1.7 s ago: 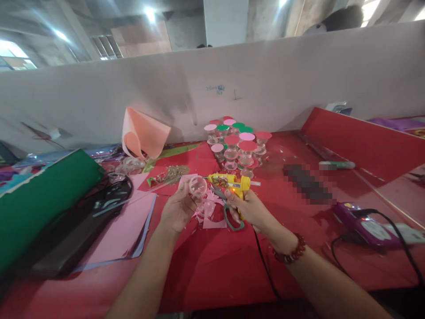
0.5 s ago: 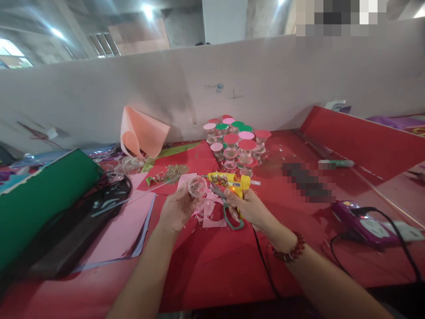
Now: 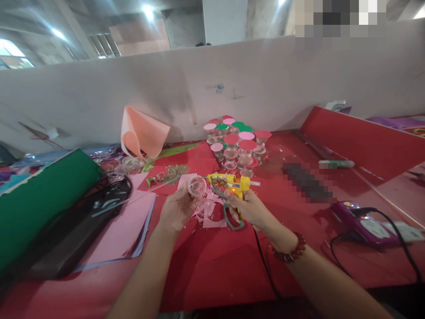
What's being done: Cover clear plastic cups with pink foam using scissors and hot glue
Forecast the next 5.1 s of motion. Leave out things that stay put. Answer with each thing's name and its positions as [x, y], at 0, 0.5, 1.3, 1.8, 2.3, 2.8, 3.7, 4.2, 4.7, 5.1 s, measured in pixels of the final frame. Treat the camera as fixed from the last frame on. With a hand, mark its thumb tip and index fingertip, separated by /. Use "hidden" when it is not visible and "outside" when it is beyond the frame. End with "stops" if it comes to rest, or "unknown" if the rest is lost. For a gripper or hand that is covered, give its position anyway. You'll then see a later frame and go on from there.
left hand: [189, 185]/[191, 174] [188, 184]/[190, 173] [188, 184]/[190, 174] [186, 184]/[189, 175] [186, 185]/[189, 175] [187, 185]/[188, 175] [187, 186]/[187, 174] [186, 185]/[186, 174] [187, 187]/[183, 171] [188, 188]/[183, 170]

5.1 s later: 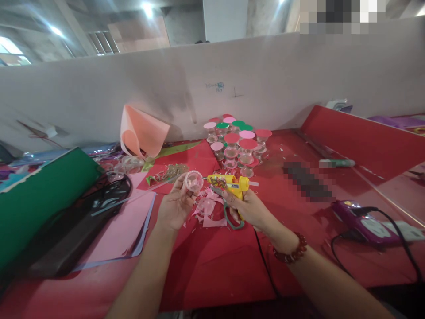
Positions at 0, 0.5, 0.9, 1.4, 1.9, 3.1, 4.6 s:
clear plastic cup: [194, 181] [193, 181] [193, 180] [193, 180] [192, 180] [150, 176] [102, 279]
yellow hot glue gun: [234, 186] [235, 186] [235, 187] [235, 187] [237, 184] [284, 203] [284, 203]
pink foam square: hidden hidden hidden hidden hidden [181, 182] [139, 265]
left hand: [188, 187]/[183, 169] [188, 186]/[183, 173] [187, 187]/[182, 172] [187, 186]/[182, 172] [186, 186]/[181, 172] [147, 181]/[148, 181] [78, 295]/[92, 271]
right hand: [221, 192]/[231, 206] [221, 192]/[231, 206] [221, 193]/[231, 208] [221, 193]/[232, 207] [224, 188]/[236, 204] [198, 181]/[199, 180] [178, 244]/[163, 239]

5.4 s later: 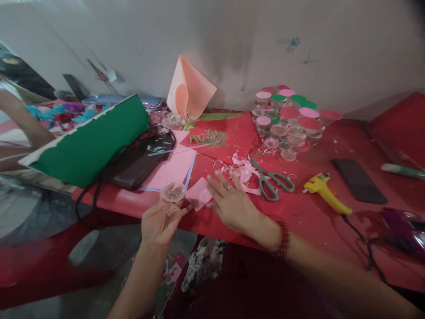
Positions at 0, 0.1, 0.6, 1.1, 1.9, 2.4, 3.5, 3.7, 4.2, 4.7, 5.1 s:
clear plastic cup: [173, 192] [173, 193] [195, 189] [199, 191] [200, 191] hidden hidden hidden hidden hidden hidden
left hand: [164, 196]/[169, 185] [166, 195]/[171, 186] [200, 193]/[206, 181] [201, 196]/[206, 185] [191, 205]/[206, 188] [220, 166]/[218, 153] [225, 171]/[216, 153] [226, 171]/[217, 153] [225, 172]/[216, 155] [223, 172]/[217, 155] [222, 172]/[214, 156]
right hand: [209, 202]/[208, 185] [208, 211]/[206, 196] [209, 215]/[209, 199] [212, 210]/[213, 203] [257, 212]/[258, 223] [286, 218]/[284, 209] [293, 220]/[285, 211] [292, 220]/[283, 212] [289, 221]/[281, 212] [277, 207]/[266, 204] [259, 213]/[250, 213]

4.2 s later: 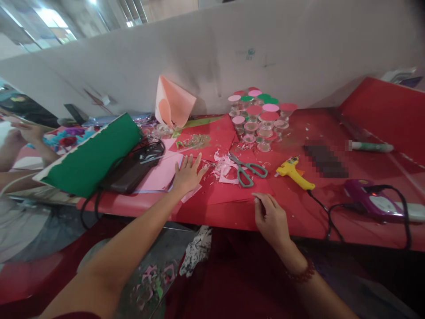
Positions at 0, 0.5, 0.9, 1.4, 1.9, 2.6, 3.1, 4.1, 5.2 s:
clear plastic cup: hidden hidden hidden [187, 185] [185, 176] hidden hidden [217, 145] [218, 142]
pink foam square: [191, 191] [190, 191] [190, 190] [188, 186] [188, 175] [218, 142] [214, 143] [219, 140] [219, 141]
left hand: [206, 168]/[198, 155] [205, 169]/[199, 156] [203, 169]/[196, 157] [180, 162]/[187, 157] [186, 178]/[187, 169] [209, 141]/[216, 140] [217, 144]/[217, 143] [215, 144]/[213, 135] [217, 140]/[216, 138]
right hand: [258, 201]/[251, 195] [245, 191]/[237, 190] [232, 198]/[224, 199] [212, 193]/[212, 197] [202, 173]/[199, 175] [221, 144]/[223, 144] [220, 145]/[220, 146] [223, 149]/[227, 149] [226, 139]/[228, 147]

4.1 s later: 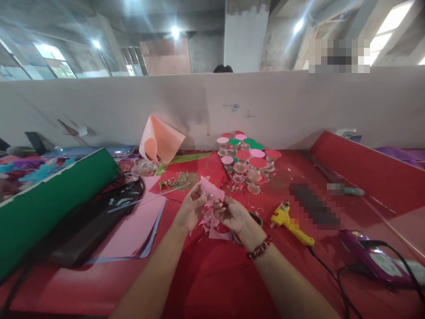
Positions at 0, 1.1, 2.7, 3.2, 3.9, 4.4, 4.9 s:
clear plastic cup: [210, 196] [212, 193] [216, 191] [218, 191] [216, 189] [211, 187] [212, 190]
left hand: [209, 197]/[206, 183] [210, 190]/[208, 187] [208, 187]/[209, 198] [208, 189]/[209, 198] [208, 188]/[207, 194] [206, 189]/[205, 192] [203, 187]/[204, 186]
right hand: [216, 198]/[220, 199] [220, 190]/[222, 198] [223, 191]/[226, 196] [222, 192]/[225, 196] [225, 188]/[227, 192] [216, 194]/[216, 189] [220, 191]/[219, 190]

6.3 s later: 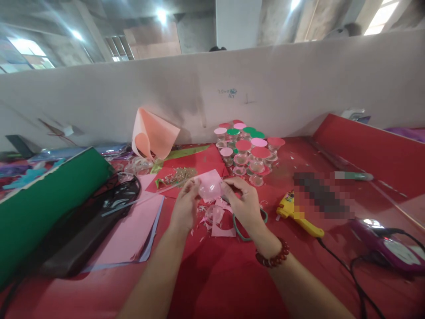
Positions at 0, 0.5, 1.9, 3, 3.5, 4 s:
left hand: [203, 181]/[202, 183] [202, 181]/[203, 171] [214, 188]/[209, 186] [209, 184]/[203, 186] stops
right hand: [223, 185]/[218, 187] [221, 187]/[216, 190] [222, 184]/[224, 186] [271, 218]/[261, 215] [360, 250]/[349, 241] [304, 226]/[299, 211]

